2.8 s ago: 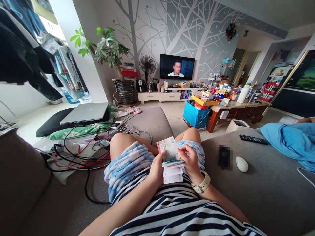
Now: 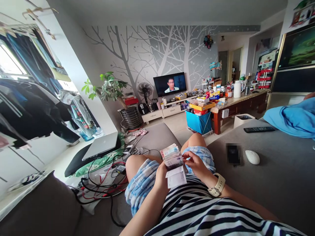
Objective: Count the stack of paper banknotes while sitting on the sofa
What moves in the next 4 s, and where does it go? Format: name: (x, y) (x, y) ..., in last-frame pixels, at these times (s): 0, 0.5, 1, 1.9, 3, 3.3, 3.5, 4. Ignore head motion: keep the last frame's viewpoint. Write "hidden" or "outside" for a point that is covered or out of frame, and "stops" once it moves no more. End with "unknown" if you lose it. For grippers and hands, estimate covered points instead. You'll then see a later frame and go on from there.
stack of paper banknotes: (174, 166) (185, 163) (186, 164) (193, 163) (187, 169) (186, 168) (183, 165) (184, 165)

